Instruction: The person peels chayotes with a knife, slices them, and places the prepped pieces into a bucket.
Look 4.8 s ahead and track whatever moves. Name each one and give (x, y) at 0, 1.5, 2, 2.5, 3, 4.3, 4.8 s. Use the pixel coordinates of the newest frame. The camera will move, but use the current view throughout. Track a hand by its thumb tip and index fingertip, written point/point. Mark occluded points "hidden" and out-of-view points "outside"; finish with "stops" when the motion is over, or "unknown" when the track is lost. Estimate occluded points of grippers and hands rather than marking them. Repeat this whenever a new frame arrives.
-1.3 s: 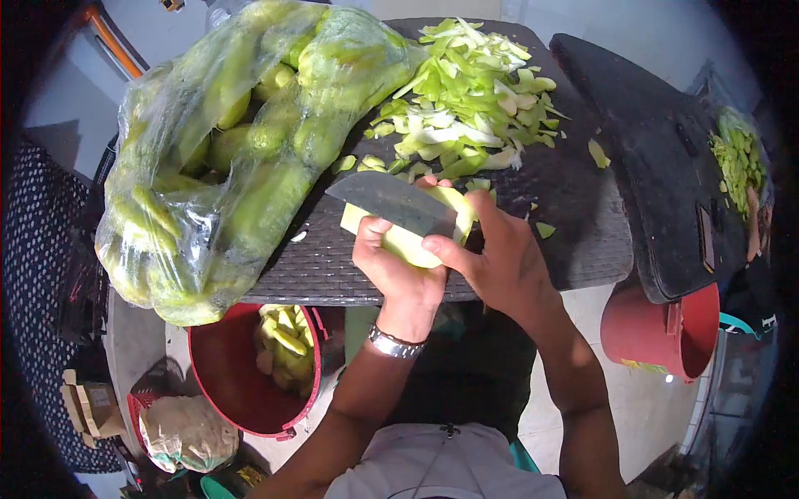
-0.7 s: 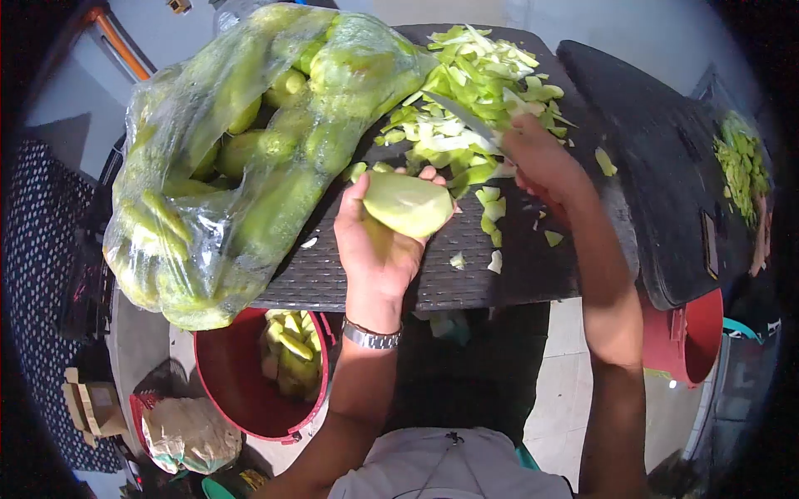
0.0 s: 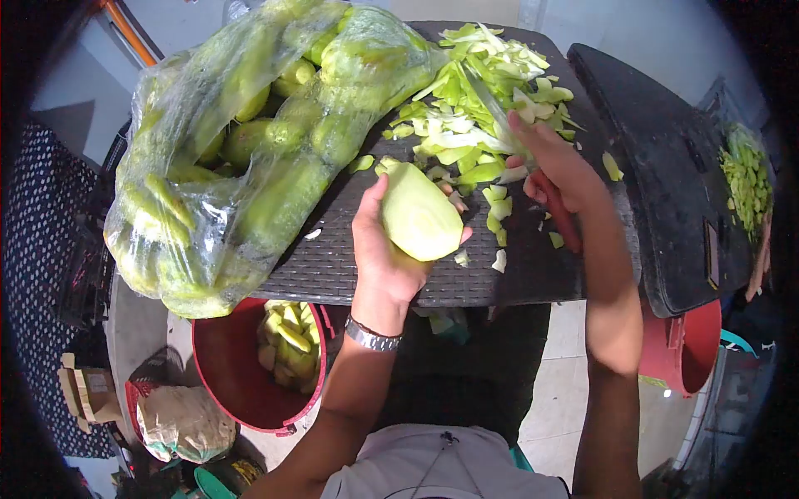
peeled chayote half: (419, 213) (455, 236) (460, 229) (403, 194) (414, 199) (412, 207) (401, 195)
knife with red handle: (514, 143) (488, 264) (489, 269) (485, 271) (439, 282) (468, 223) (494, 188)
left hand: (382, 177)/(424, 171) (433, 207)/(473, 203) (434, 199)/(471, 193) (345, 175)/(395, 147) (352, 185)/(403, 161) (385, 187)/(401, 166) (354, 168)/(401, 157)
right hand: (508, 128)/(515, 141) (494, 270)/(507, 219) (496, 271)/(506, 223) (488, 328)/(491, 269) (450, 345)/(449, 295) (471, 248)/(469, 230) (494, 215)/(499, 177)

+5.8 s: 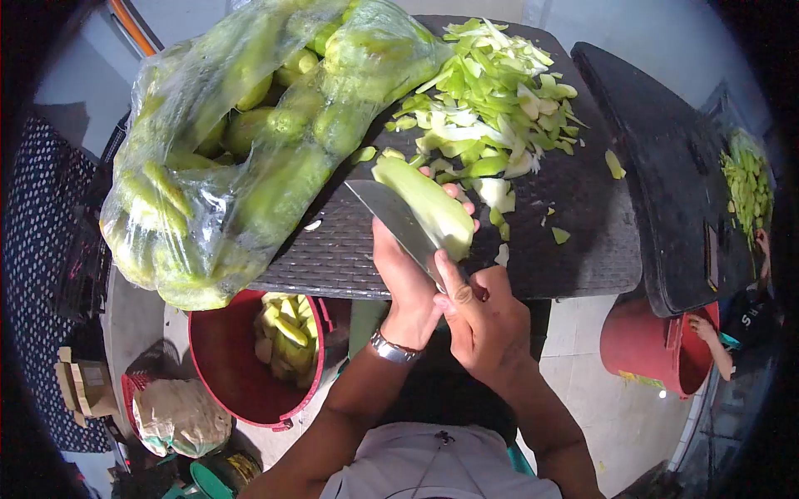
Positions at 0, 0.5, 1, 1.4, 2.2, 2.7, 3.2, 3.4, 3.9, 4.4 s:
peeled chayote half: (428, 206) (452, 209) (444, 217) (432, 212) (443, 215) (447, 218) (404, 221) (365, 239) (266, 372) hidden
knife with red handle: (428, 258) (446, 229) (517, 232) (486, 265) (481, 270) (479, 268) (556, 164) (530, 137) (527, 137) (544, 137)
left hand: (377, 202)/(424, 174) (428, 212)/(462, 193) (413, 193)/(457, 185) (401, 187)/(432, 177) (430, 196)/(471, 188) (428, 195)/(466, 193) (365, 193)/(415, 179) (319, 214)/(372, 196) (265, 352)/(248, 336) (385, 311)/(381, 288)
right hand: (447, 301)/(441, 255) (463, 271)/(466, 219) (516, 229)/(504, 223) (491, 282)/(496, 237) (488, 279)/(495, 234) (484, 271)/(489, 230) (548, 159)/(551, 145) (525, 154)/(539, 132) (524, 164)/(538, 137) (522, 157)/(545, 134)

